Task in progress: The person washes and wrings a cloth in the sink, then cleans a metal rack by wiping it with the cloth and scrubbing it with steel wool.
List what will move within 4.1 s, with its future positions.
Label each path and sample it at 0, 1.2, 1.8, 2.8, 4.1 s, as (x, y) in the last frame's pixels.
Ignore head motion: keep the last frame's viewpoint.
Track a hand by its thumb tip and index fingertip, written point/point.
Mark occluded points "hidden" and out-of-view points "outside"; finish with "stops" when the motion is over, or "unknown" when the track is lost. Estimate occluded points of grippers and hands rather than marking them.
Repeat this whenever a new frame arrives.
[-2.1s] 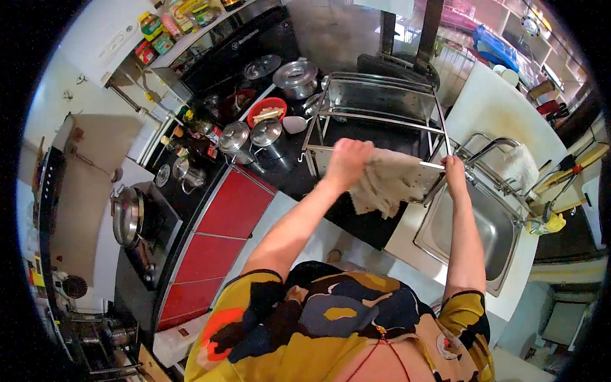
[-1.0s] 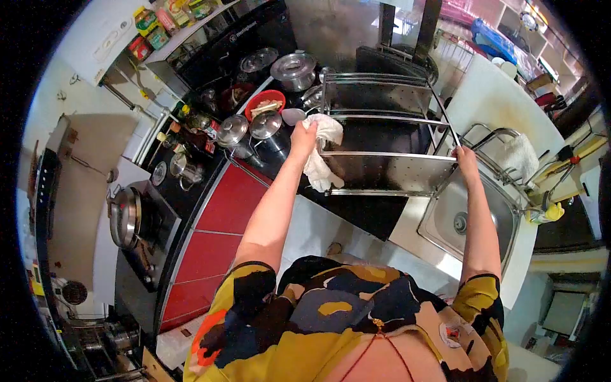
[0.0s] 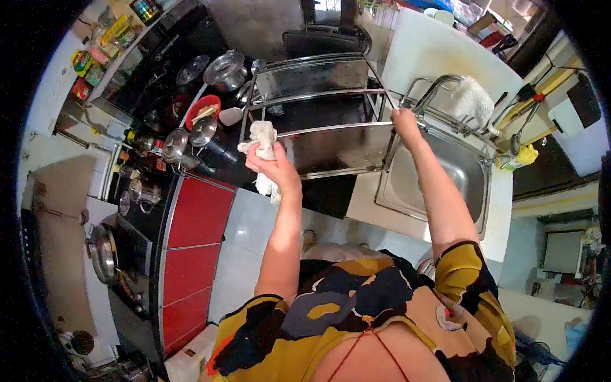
white cloth: (264, 155) (343, 175) (321, 185) (339, 188) (350, 170)
left hand: (277, 144)/(257, 144) (374, 172)/(379, 162) (338, 179)/(336, 175) (373, 178)/(371, 175) (381, 165)/(388, 158)

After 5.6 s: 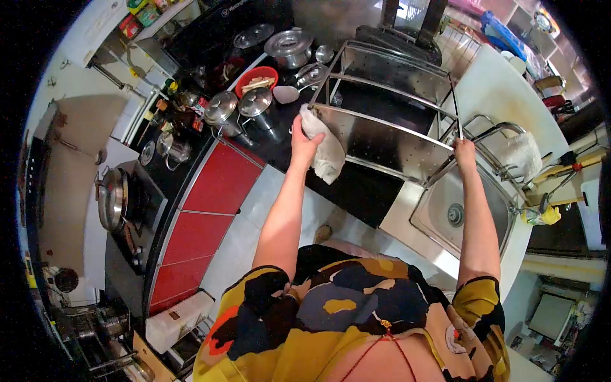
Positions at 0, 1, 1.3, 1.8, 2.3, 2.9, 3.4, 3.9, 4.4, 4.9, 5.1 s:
two-tier metal rack: (387, 110) (389, 109) (391, 111) (392, 106) (386, 107) (393, 103) (402, 111) (402, 130) (398, 137) (385, 130) (390, 126)
white cloth: (324, 146) (309, 132) (302, 79) (333, 96) (326, 76) (327, 81) (326, 107) (326, 138) (324, 144) (325, 152) (320, 151)
left hand: (323, 135)/(304, 114) (296, 110)/(293, 98) (310, 86)/(304, 69) (336, 86)/(328, 78) (331, 50)/(331, 59) (320, 54)/(317, 51) (311, 92)/(305, 85) (320, 134)/(317, 124) (319, 147)/(319, 133) (317, 162)/(317, 132) (311, 157)/(312, 133)
right hand: (456, 139)/(455, 146) (458, 140)/(458, 148) (459, 142)/(458, 152) (456, 154)/(454, 163) (454, 156)/(450, 168) (451, 179)/(447, 188) (447, 188)/(450, 190) (435, 200)/(437, 201) (484, 216)/(489, 207) (445, 97)/(449, 105) (442, 102)/(451, 110)

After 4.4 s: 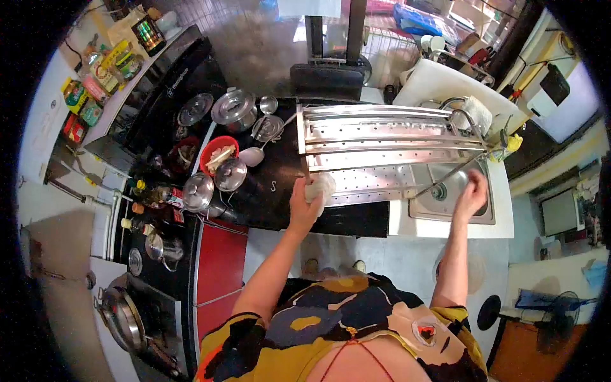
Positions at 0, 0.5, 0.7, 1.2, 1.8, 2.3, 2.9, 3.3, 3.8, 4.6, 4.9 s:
two-tier metal rack: (380, 156) (373, 155) (374, 151) (368, 149) (370, 149) (370, 145) (367, 144) (365, 148) (372, 147) (369, 155) (366, 148)
white cloth: (322, 189) (323, 195) (318, 196) (299, 133) (312, 155) (302, 165) (306, 167) (302, 162) (368, 195) (355, 199) (351, 201)
left hand: (319, 193)/(313, 181) (318, 206)/(309, 181) (311, 205)/(304, 183) (300, 135)/(289, 96) (302, 149)/(299, 135) (325, 175)/(320, 169) (328, 175)/(332, 163) (332, 172)/(339, 160) (359, 187)/(371, 177) (333, 170)/(342, 156) (336, 196)/(346, 188)
right hand: (468, 180)/(469, 172) (413, 111)/(415, 114) (409, 115)/(416, 116) (411, 114)/(417, 116) (413, 115)/(418, 120) stops

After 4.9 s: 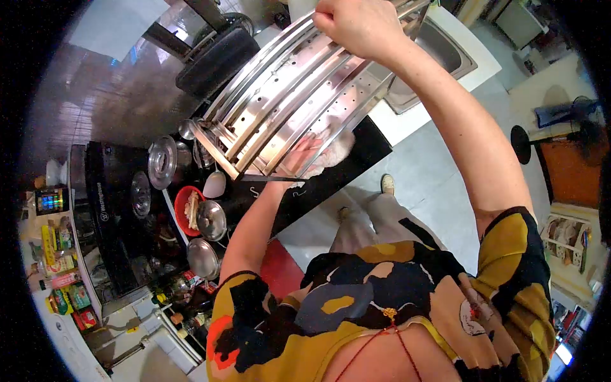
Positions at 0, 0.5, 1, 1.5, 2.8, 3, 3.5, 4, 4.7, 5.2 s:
two-tier metal rack: (298, 95) (313, 91) (349, 66) (360, 55) (360, 51) (361, 52) (364, 55) (361, 52) (358, 56) (344, 61)
white cloth: (331, 146) (313, 132) (306, 139) (321, 107) (324, 100) (340, 73) (356, 103) (335, 106) (334, 140) (400, 56)
left hand: (314, 153)/(316, 139) (287, 150)/(282, 138) (242, 109)/(230, 67) (282, 124)/(292, 59) (270, 119)/(285, 60) (271, 117)/(287, 59) (278, 115)/(291, 60) (274, 109)/(288, 56) (275, 104)/(295, 50) (272, 105)/(288, 48)
right hand: (317, 15)/(329, 20) (371, 3)/(364, 4) (319, 150)/(314, 130) (320, 110)/(314, 94) (329, 102)/(325, 87) (346, 79)/(346, 63) (361, 122)/(359, 106) (329, 124)/(327, 111) (345, 152)/(338, 140) (392, 73)/(395, 56)

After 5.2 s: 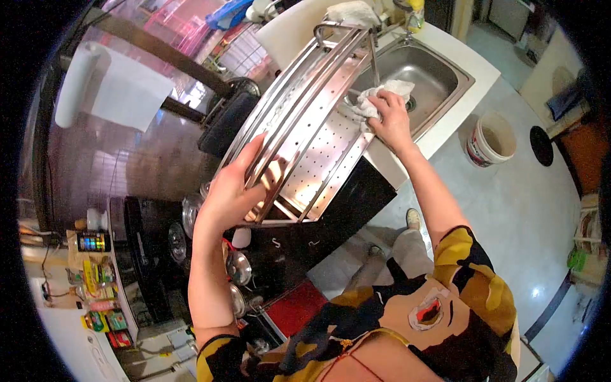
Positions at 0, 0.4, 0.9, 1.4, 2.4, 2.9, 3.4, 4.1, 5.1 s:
two-tier metal rack: (307, 136) (291, 143) (280, 155) (282, 148) (287, 137) (296, 124) (282, 133) (253, 158) (238, 175)
white cloth: (380, 100) (317, 188) (338, 150) (279, 221) (365, 51) (299, 140) (334, 81) (288, 67) (230, 168)
left hand: (254, 187)/(260, 136) (258, 179)/(262, 132) (256, 182)/(258, 135) (258, 178)/(261, 132) (251, 180)/(254, 132) (255, 183)/(255, 132) (255, 174)/(255, 133) (207, 141)/(220, 137) (160, 157)/(175, 126)
right hand: (375, 120)/(375, 102) (318, 210)/(309, 194) (339, 168)/(327, 153) (282, 225)/(274, 203) (364, 64)/(373, 45) (291, 196)/(273, 181) (345, 99)/(331, 75) (301, 74)/(292, 53) (228, 184)/(217, 164)

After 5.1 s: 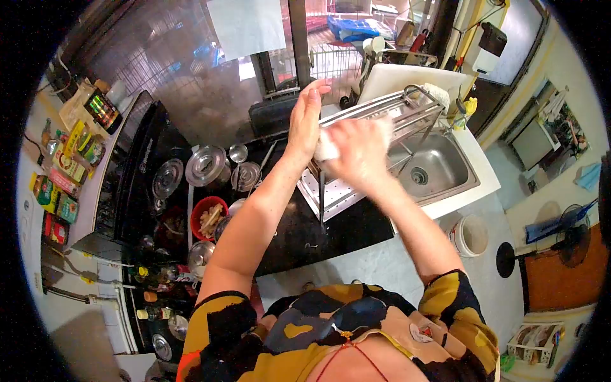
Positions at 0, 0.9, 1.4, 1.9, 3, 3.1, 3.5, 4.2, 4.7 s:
two-tier metal rack: (368, 148) (353, 149) (355, 142) (347, 152) (360, 167) (363, 168) (362, 166) (356, 153) (369, 149)
white cloth: (348, 140) (280, 114) (321, 174) (269, 144) (336, 204) (342, 211) (342, 229) (358, 171) (345, 99)
left hand: (314, 89)/(324, 80) (264, 109)/(254, 79) (324, 181)/(319, 162) (264, 141)/(259, 126) (341, 210)/(330, 179) (349, 217)/(337, 186) (347, 223)/(345, 209) (366, 172)/(369, 164) (346, 99)/(342, 87)
right hand: (335, 150)/(339, 131) (355, 93)/(348, 72) (350, 124)/(357, 129) (352, 132)/(361, 138) (404, 140)/(421, 116) (408, 148)/(421, 125) (409, 153)/(416, 123) (394, 141)/(395, 113) (394, 140)/(395, 111)

